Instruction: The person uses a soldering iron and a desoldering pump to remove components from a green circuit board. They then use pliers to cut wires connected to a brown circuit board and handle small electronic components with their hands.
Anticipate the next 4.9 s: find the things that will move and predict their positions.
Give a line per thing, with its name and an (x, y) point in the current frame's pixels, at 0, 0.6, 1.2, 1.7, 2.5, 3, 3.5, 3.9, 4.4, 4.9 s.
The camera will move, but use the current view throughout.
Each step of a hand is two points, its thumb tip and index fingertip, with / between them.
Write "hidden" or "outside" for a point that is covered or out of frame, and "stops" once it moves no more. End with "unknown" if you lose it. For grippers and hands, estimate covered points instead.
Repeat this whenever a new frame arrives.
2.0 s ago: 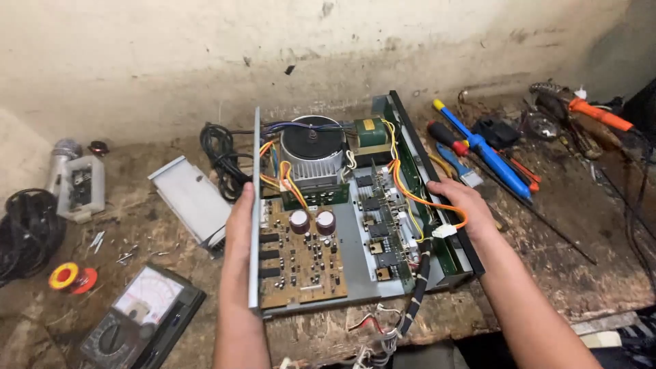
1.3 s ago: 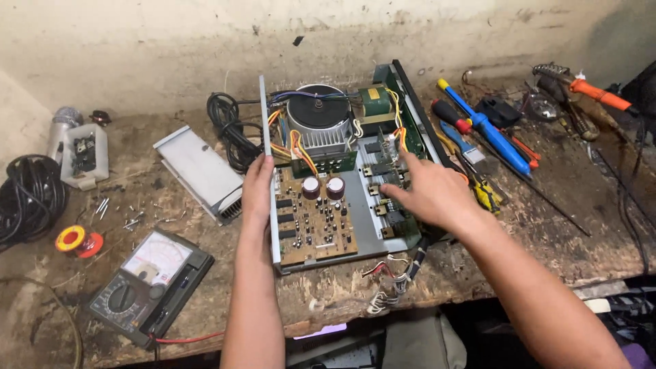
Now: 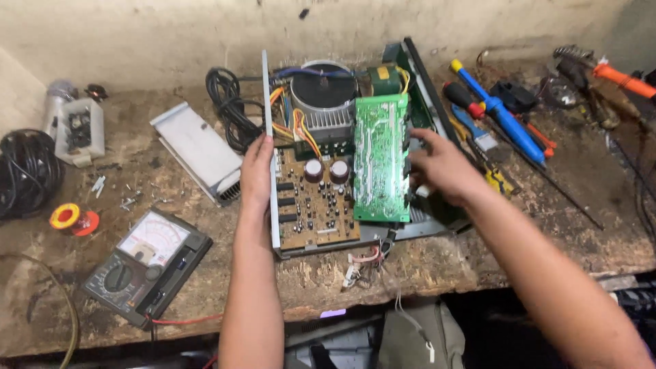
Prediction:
green circuit board: (381, 158) (399, 153) stops
orange soldering iron: (612, 75) (612, 75) (627, 66) (537, 124) (617, 216) (602, 253) (517, 265) (553, 254) (545, 255) (507, 249)
blue and yellow desoldering pump: (496, 110) (496, 110) (496, 110) (499, 109) (444, 180) (507, 342) (493, 347) (331, 254) (215, 269) (244, 230)
left hand: (271, 136)/(269, 134) (274, 133)/(264, 131) (296, 163)/(273, 155) (318, 224)/(286, 192) (532, 211)/(520, 201) outside/(497, 309) (523, 365)/(501, 328) (343, 300)/(404, 222) (236, 277)/(258, 200) (271, 264)/(274, 182)
right hand: (414, 157)/(413, 131) (482, 145)/(476, 128) (653, 63)/(613, 72) (523, 143)/(525, 125) (581, 265)/(598, 223) (632, 322)/(579, 280) (528, 313)/(493, 257) (570, 279)/(560, 245) (465, 265)/(457, 238) (438, 258)/(429, 235)

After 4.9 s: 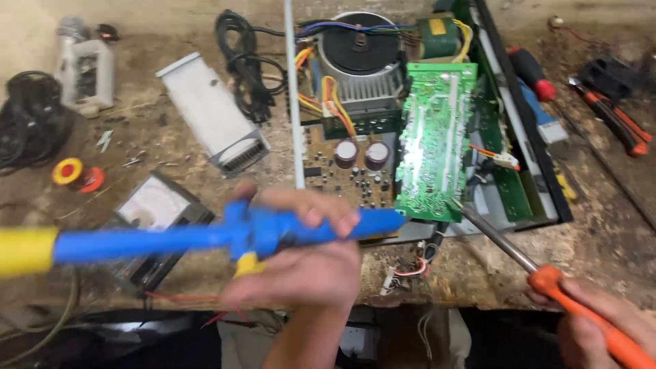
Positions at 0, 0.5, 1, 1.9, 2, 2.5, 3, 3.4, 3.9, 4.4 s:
orange soldering iron: (559, 292) (549, 290) (545, 290) (545, 291) (545, 291) (546, 291) (545, 290) (552, 292) outside (518, 350)
blue and yellow desoldering pump: (220, 236) (297, 158) (307, 154) (314, 150) (314, 150) (318, 150) (327, 151) (312, 130) (541, 350) outside
left hand: (234, 304)/(252, 188) (326, 203)/(349, 126) (339, 197)/(361, 129) (337, 194)/(365, 132) (337, 194)/(365, 132) (346, 192)/(368, 131) (357, 194)/(377, 133) (349, 170)/(370, 128) outside/(489, 350) outside
right hand: (463, 281)/(457, 250) (566, 306)/(559, 288) (564, 308)/(555, 288) (559, 306)/(552, 290) (560, 305)/(554, 287) (559, 303)/(556, 287) (560, 301)/(557, 283) (566, 305)/(563, 286) outside outside/(512, 363)

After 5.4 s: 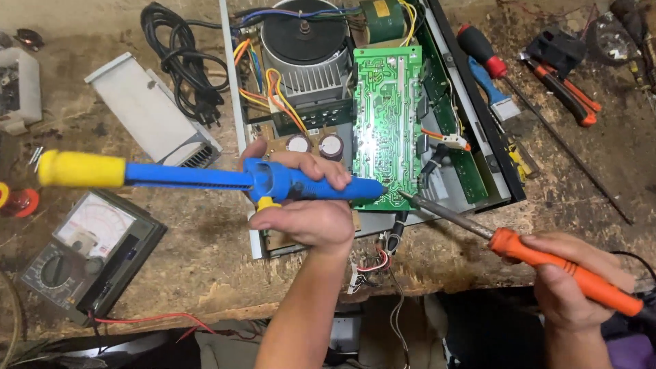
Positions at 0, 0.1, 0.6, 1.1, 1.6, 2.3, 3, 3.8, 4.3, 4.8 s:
orange soldering iron: (523, 250) (526, 249) (516, 243) (513, 242) (525, 245) (516, 242) (513, 240) (513, 241) (524, 245) (614, 284)
blue and yellow desoldering pump: (236, 180) (230, 184) (231, 215) (238, 212) (238, 210) (240, 211) (242, 209) (245, 208) (243, 184) (186, 272)
left hand: (253, 230)/(264, 143) (254, 232)/(265, 144) (266, 253)/(266, 163) (274, 252)/(275, 161) (276, 248)/(278, 160) (276, 252)/(277, 161) (276, 248)/(278, 161) (280, 249)/(282, 159) (281, 216)/(297, 155) (191, 341)/(214, 226)
right hand: (543, 264)/(535, 239) (552, 266)/(545, 235) (539, 252)/(530, 231) (535, 255)/(529, 228) (552, 257)/(544, 231) (534, 252)/(528, 227) (533, 248)/(526, 226) (532, 250)/(525, 226) (544, 255)/(537, 231) (625, 288)/(546, 280)

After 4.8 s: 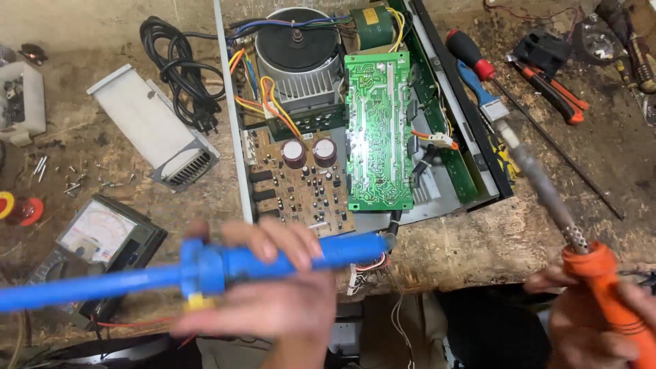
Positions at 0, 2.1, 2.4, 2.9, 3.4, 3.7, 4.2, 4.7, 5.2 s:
orange soldering iron: (597, 275) outside outside (533, 309) (494, 284) (489, 279) stops
blue and yellow desoldering pump: (184, 275) (546, 112) stops
orange and black cutting pliers: (550, 92) (626, 91) (554, 242) (353, 218) (362, 234) (369, 233) (374, 235) (377, 235) (380, 233)
left hand: (185, 330)/(206, 223) (468, 355)/(458, 315) (498, 258)/(492, 200) (363, 227)/(357, 192) (366, 234)/(361, 215) (371, 235)/(364, 211) (379, 236)/(369, 211) stops
right hand: (608, 279)/(532, 273) outside (598, 265)/outside (567, 358)/(546, 308) (511, 309)/(504, 274) (502, 302)/(495, 270) (500, 297)/(495, 269) stops

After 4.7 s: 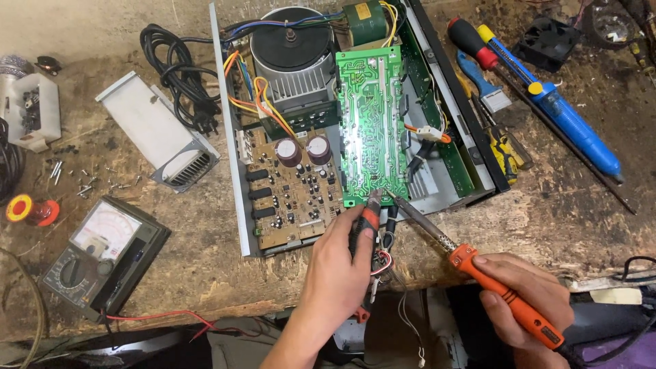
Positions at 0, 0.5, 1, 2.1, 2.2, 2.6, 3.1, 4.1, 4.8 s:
orange soldering iron: (477, 270) (476, 268) (476, 269) (478, 271) (479, 271) (474, 272) (467, 284) (456, 294) (461, 281)
orange and black cutting pliers: (365, 229) (368, 226) (368, 228) (372, 227) (372, 227) (377, 220) (354, 229) stops
left hand: (367, 230)/(360, 206) (367, 230)/(360, 205) (369, 231)/(359, 208) (374, 231)/(366, 207) (374, 232)/(367, 206) (380, 234)/(371, 204) (360, 239)/(345, 210) (365, 242)/(351, 210) (366, 242)/(350, 208)
right hand: (489, 290)/(483, 265) (489, 290)/(484, 264) (488, 291)/(484, 265) (491, 290)/(488, 265) (490, 291)/(487, 265) (485, 293)/(481, 267) (476, 310)/(475, 278) (453, 314)/(455, 288) (469, 300)/(470, 274)

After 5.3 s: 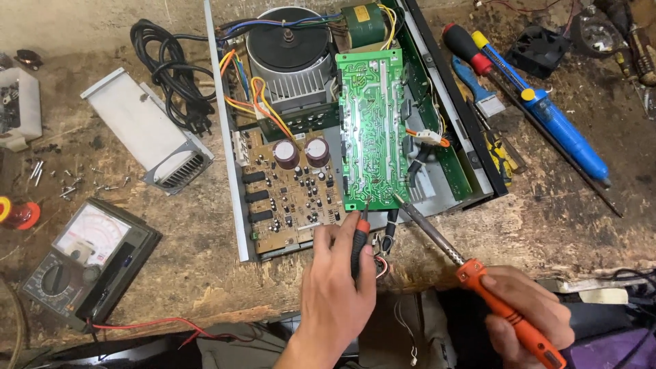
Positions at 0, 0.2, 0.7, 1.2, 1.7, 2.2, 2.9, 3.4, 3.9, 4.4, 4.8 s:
orange soldering iron: (482, 287) (490, 267) (495, 235) (499, 222) (498, 225) (496, 231) (494, 233) (494, 250) (493, 255) (492, 248) (493, 246)
orange and black cutting pliers: (360, 238) (369, 220) (370, 222) (371, 222) (373, 222) (363, 224) (367, 223) (359, 219) (360, 219) (366, 218) (367, 218)
right hand: (494, 320)/(491, 280) (504, 287)/(499, 257) (512, 246)/(502, 222) (515, 230)/(505, 208) (512, 232)/(502, 209) (513, 240)/(504, 217) (511, 242)/(502, 220) (510, 257)/(506, 235) (511, 261)/(509, 238) (511, 256)/(505, 235) (511, 256)/(504, 235)

